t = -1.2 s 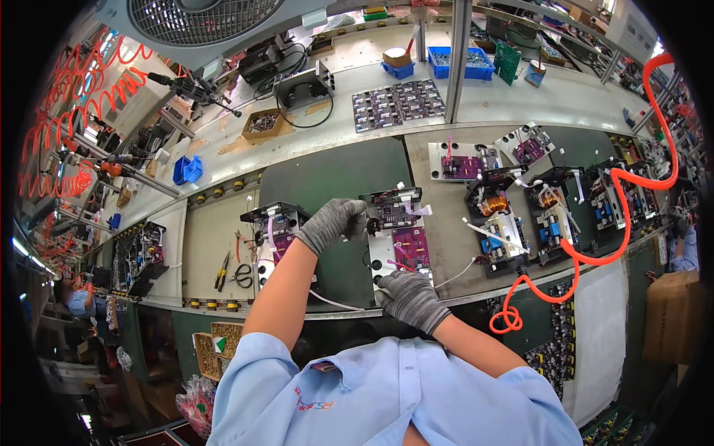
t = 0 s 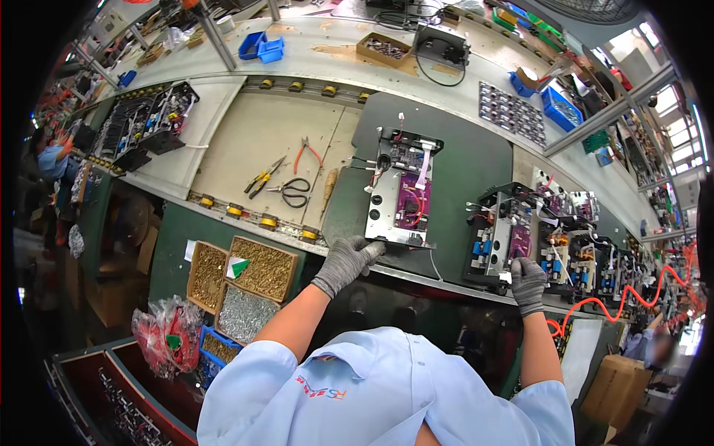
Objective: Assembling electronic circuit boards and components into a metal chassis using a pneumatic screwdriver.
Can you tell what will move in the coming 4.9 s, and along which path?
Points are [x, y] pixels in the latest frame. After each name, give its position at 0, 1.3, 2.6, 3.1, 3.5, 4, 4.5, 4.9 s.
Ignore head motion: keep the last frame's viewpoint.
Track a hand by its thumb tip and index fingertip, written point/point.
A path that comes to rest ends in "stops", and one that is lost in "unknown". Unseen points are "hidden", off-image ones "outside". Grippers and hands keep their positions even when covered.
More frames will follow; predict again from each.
pneumatic screwdriver with orange hose: hidden hidden [532, 319] [512, 341] [494, 348] [370, 316] [377, 308] [416, 308]
left hand: [381, 246]/[375, 256] [276, 296]/[267, 294] [232, 258]/[236, 257] [239, 245]/[243, 247] [262, 254]/[264, 261] [345, 286]/[351, 292] [383, 267]/[391, 277] [423, 269]/[422, 280]
right hand: [516, 261]/[517, 264] [519, 323]/[527, 313] [537, 334]/[532, 327] [519, 341]/[525, 337] [498, 381]/[498, 347] [375, 338]/[370, 310] [390, 332]/[401, 304] [426, 330]/[444, 300]

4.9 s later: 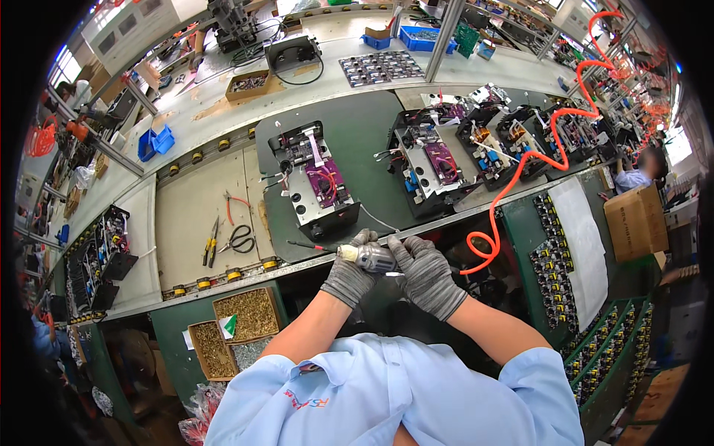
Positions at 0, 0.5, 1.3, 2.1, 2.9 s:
metal chassis with purple circuit board: [314, 181] [314, 181] [314, 181] [314, 181] [295, 183]
pneumatic screwdriver with orange hose: [376, 259] [390, 216] [410, 275] [392, 297] [373, 280]
left hand: [364, 226]/[370, 235] [374, 192]/[378, 196] [329, 221]/[339, 230] [327, 228]/[336, 236] [350, 201]/[335, 192]
right hand: [401, 272]/[393, 235] [417, 226]/[410, 192] [429, 294]/[411, 279] [403, 316]/[389, 303] [373, 297]/[372, 284]

